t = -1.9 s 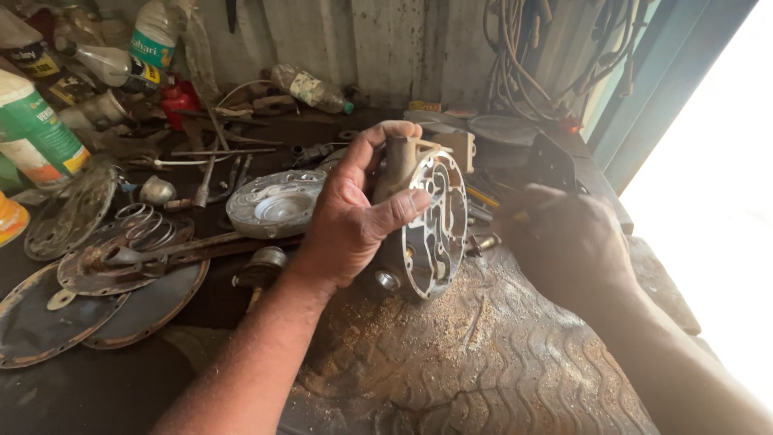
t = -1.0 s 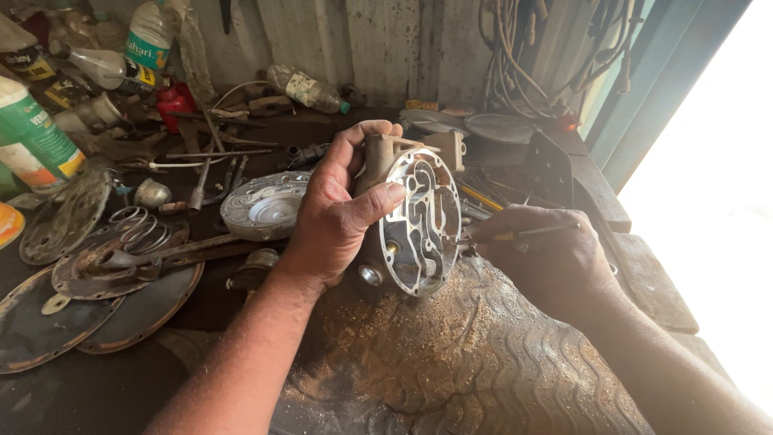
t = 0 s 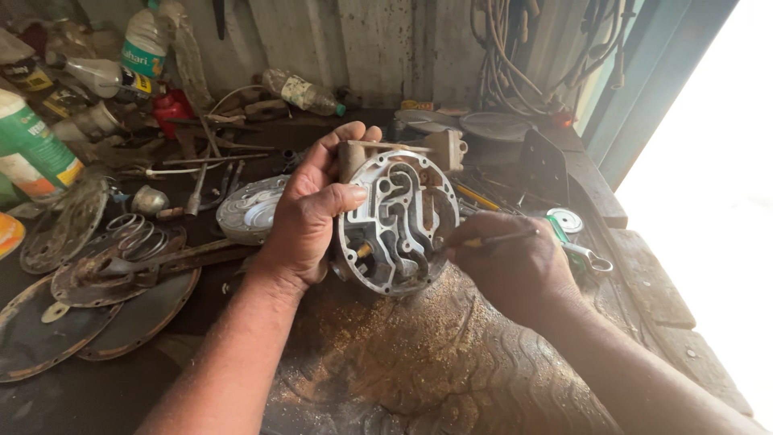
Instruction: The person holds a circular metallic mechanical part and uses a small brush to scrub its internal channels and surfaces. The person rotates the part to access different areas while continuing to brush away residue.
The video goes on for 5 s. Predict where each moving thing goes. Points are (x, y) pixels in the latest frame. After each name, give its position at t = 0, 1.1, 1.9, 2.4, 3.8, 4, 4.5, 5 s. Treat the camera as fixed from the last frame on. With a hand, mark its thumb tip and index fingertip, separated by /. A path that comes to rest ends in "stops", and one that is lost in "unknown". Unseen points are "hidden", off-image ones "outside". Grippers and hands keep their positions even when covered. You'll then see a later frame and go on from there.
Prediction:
circular metal housing with channels: (396, 220) (396, 219) (394, 222) (398, 219) (400, 223) (400, 225) (396, 227) (415, 231)
small thin-handled brush: (486, 242) (489, 233) (488, 250) (484, 236) (503, 225) (494, 232) (500, 233) (630, 184)
left hand: (355, 194)/(362, 129) (359, 195)/(365, 130) (355, 194)/(361, 133) (361, 197)/(367, 126) (360, 202)/(371, 131) (360, 203)/(371, 132) (351, 206)/(359, 149) (414, 237)/(424, 163)
right hand: (446, 253)/(453, 254) (438, 247)/(445, 244) (445, 252)/(447, 247) (449, 243)/(440, 241) (455, 228)/(457, 243) (451, 233)/(454, 248) (456, 233)/(468, 258) (554, 160)/(548, 175)

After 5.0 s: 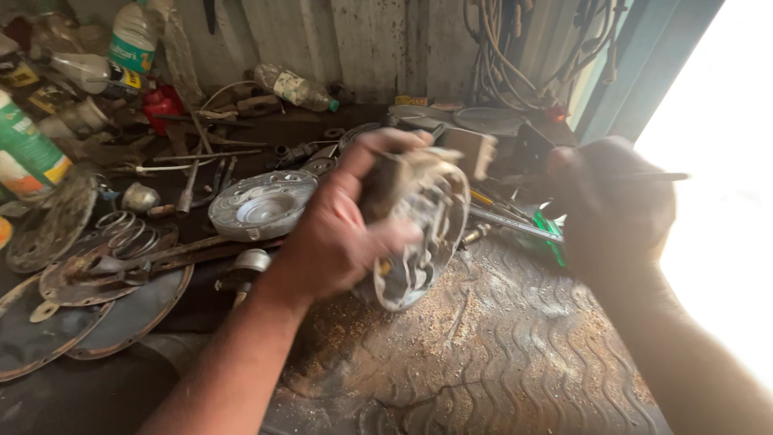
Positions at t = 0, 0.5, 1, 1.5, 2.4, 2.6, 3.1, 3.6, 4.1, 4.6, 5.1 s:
circular metal housing with channels: (418, 225) (522, 228) (467, 232) (392, 217) (383, 211) (382, 213) (387, 211) (392, 214) (405, 216) (402, 214) (396, 212)
small thin-handled brush: (640, 178) (655, 184) (640, 196) (488, 257) (504, 247) (500, 240) (517, 223) (508, 217) (495, 228) (490, 231) (494, 214)
left hand: (416, 231)/(428, 155) (470, 265)/(540, 246) (429, 262)/(473, 211) (364, 170)/(362, 134) (354, 161)/(347, 131) (353, 160)/(345, 132) (363, 170)/(359, 129) (380, 182)/(373, 120) (391, 189)/(389, 118) (383, 186)/(380, 111) (371, 184)/(369, 115)
right hand: (561, 153)/(554, 168) (591, 154)/(587, 172) (572, 159)/(568, 166) (462, 261)/(458, 255) (451, 247)/(453, 242) (465, 253)/(462, 238) (480, 238)/(479, 234) (467, 225)/(474, 224) (461, 236)/(462, 226) (463, 238)/(458, 228) (468, 211)/(459, 201)

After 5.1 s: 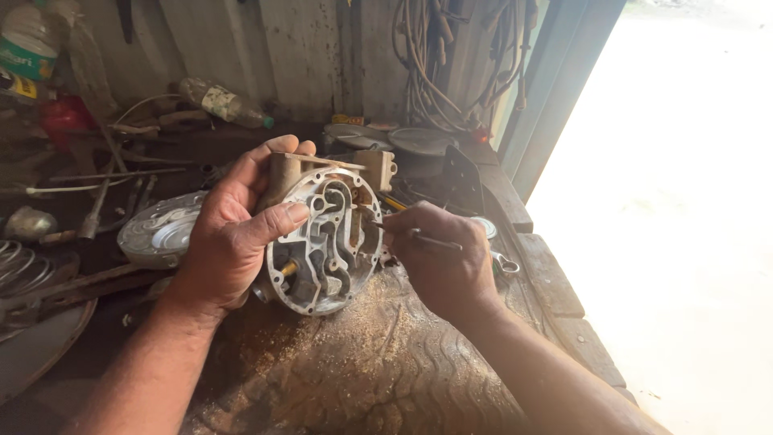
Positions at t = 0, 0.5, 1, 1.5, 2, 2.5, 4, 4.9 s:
circular metal housing with channels: (324, 238) (327, 235) (320, 236) (316, 231) (317, 253) stops
small thin-handled brush: (418, 236) (417, 244) (433, 241) (414, 248) (417, 251) (420, 240) (411, 258) (416, 255)
left hand: (296, 212)/(294, 145) (295, 217)/(294, 147) (290, 221)/(290, 145) (275, 212)/(274, 150) (276, 213)/(295, 166) (280, 213)/(293, 154) stops
right hand: (394, 234)/(385, 224) (392, 239)/(387, 230) (406, 245)/(395, 233) (390, 257)/(382, 245) (383, 261)/(376, 243) (388, 246)/(380, 232) (373, 262)/(364, 259) (379, 261)/(369, 245)

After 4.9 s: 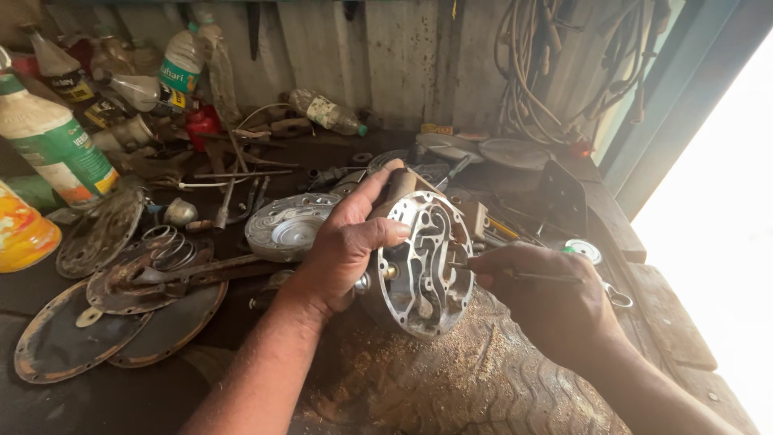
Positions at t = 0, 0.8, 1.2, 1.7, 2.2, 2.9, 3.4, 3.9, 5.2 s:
small thin-handled brush: (517, 274) (507, 263) (502, 275) (504, 269) (503, 286) (504, 270) (512, 255) (516, 267) (520, 274)
left hand: (393, 227)/(398, 166) (393, 226)/(398, 167) (391, 226)/(395, 167) (394, 231)/(401, 167) (393, 226)/(396, 166) (396, 234)/(411, 166) (394, 235)/(406, 164) (398, 242)/(414, 167) (394, 237)/(408, 163)
right hand: (477, 276)/(466, 259) (475, 272)/(468, 264) (466, 267)/(458, 269) (473, 269)/(464, 261) (463, 279)/(461, 267) (469, 272)/(468, 265) (481, 257)/(474, 250) (475, 270)/(470, 263) (483, 278)/(480, 276)

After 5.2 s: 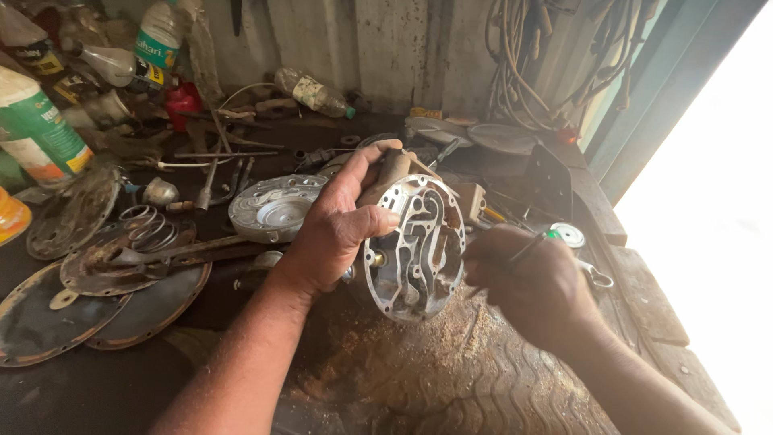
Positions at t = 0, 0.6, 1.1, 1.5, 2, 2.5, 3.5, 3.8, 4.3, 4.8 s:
small thin-handled brush: (513, 260) (520, 223) (509, 231) (508, 230) (510, 223) (506, 219) (503, 231) (501, 230) (513, 225) (498, 225)
left hand: (389, 219)/(403, 145) (390, 220)/(407, 149) (395, 222)/(411, 151) (395, 218)/(405, 147) (393, 220)/(404, 149) (396, 217)/(411, 149) (381, 213)/(397, 148) stops
right hand: (477, 263)/(473, 261) (488, 238)/(490, 223) (472, 236)/(484, 251) (477, 240)/(485, 259) (464, 220)/(464, 229) (455, 243)/(451, 242) (461, 239)/(460, 244) (466, 244)/(460, 244) (466, 243)/(457, 244) (462, 238)/(456, 239)

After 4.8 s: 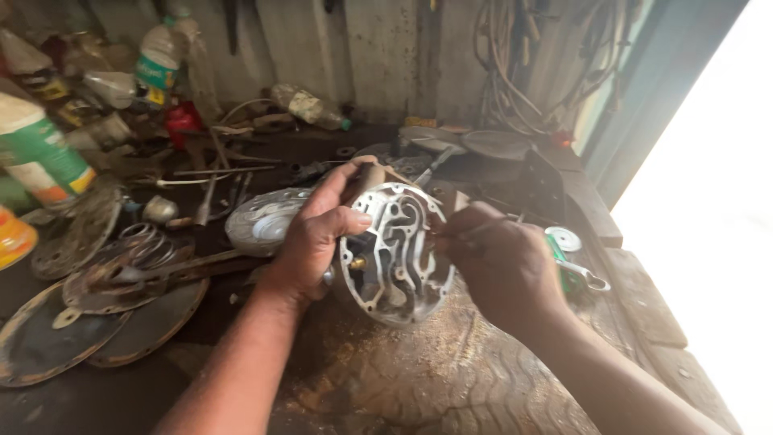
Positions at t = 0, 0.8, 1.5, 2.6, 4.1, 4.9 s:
small thin-handled brush: (481, 228) (459, 240) (497, 220) (499, 216) (493, 234) (468, 233)
right hand: (446, 243)/(441, 244) (448, 255)/(447, 251) (448, 251)/(448, 246) (445, 251)/(450, 249) (446, 252)/(435, 252) (447, 234)/(442, 220)

